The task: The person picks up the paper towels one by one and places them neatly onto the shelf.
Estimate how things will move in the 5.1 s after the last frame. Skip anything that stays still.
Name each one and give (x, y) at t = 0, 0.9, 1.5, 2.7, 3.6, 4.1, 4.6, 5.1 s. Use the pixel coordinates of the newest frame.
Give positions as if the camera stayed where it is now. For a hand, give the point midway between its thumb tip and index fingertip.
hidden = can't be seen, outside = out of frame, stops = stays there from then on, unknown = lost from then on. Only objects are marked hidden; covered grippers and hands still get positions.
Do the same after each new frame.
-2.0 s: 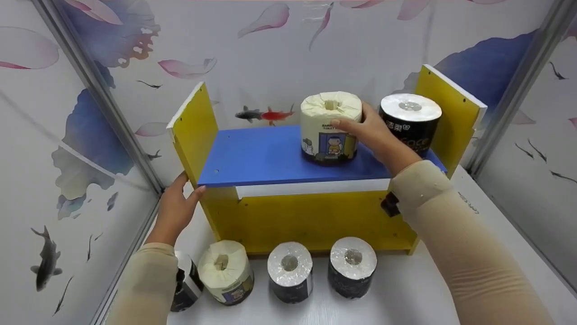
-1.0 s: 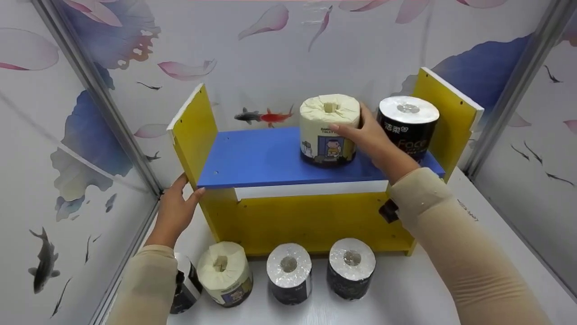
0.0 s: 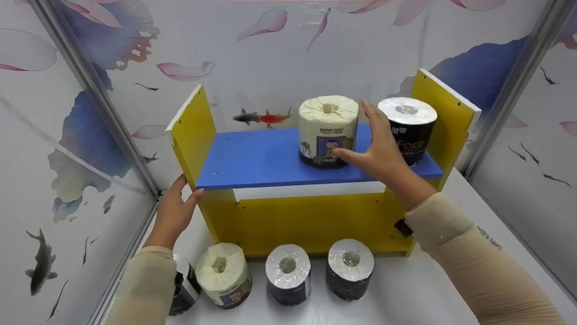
right hand: (351, 126) (359, 157) (369, 175) (376, 208) (369, 236) (372, 249) (371, 254) (370, 256)

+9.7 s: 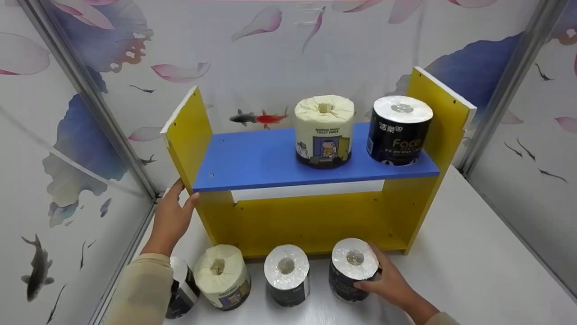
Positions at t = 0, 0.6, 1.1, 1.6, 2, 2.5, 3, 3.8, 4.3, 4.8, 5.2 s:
black-wrapped paper roll: (353, 270) (356, 269) (359, 269) (363, 269) (365, 268) (364, 264) (361, 258) (354, 248) (347, 242) (340, 229) (330, 216)
right hand: (364, 259) (366, 259) (371, 259) (374, 260) (377, 258) (376, 254) (373, 248) (367, 238) (361, 232) (355, 218) (346, 205)

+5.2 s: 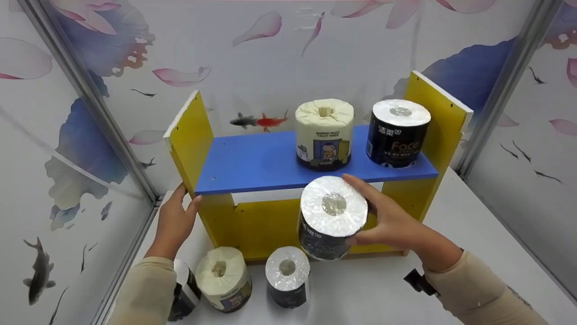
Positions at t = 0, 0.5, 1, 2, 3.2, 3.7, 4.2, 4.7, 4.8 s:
black-wrapped paper roll: (331, 218) (311, 198) (296, 178) (276, 154) (256, 138) (254, 139) (252, 140) stops
right hand: (347, 206) (328, 184) (313, 162) (294, 138) (273, 123) (268, 124) (264, 125) stops

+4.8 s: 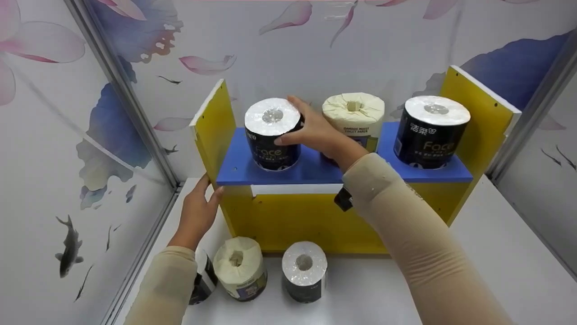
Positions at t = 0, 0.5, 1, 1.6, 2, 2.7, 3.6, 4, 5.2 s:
right hand: (286, 119) (287, 119) (286, 118) (285, 118) (285, 118) (286, 117) (283, 127) (284, 140) (304, 200)

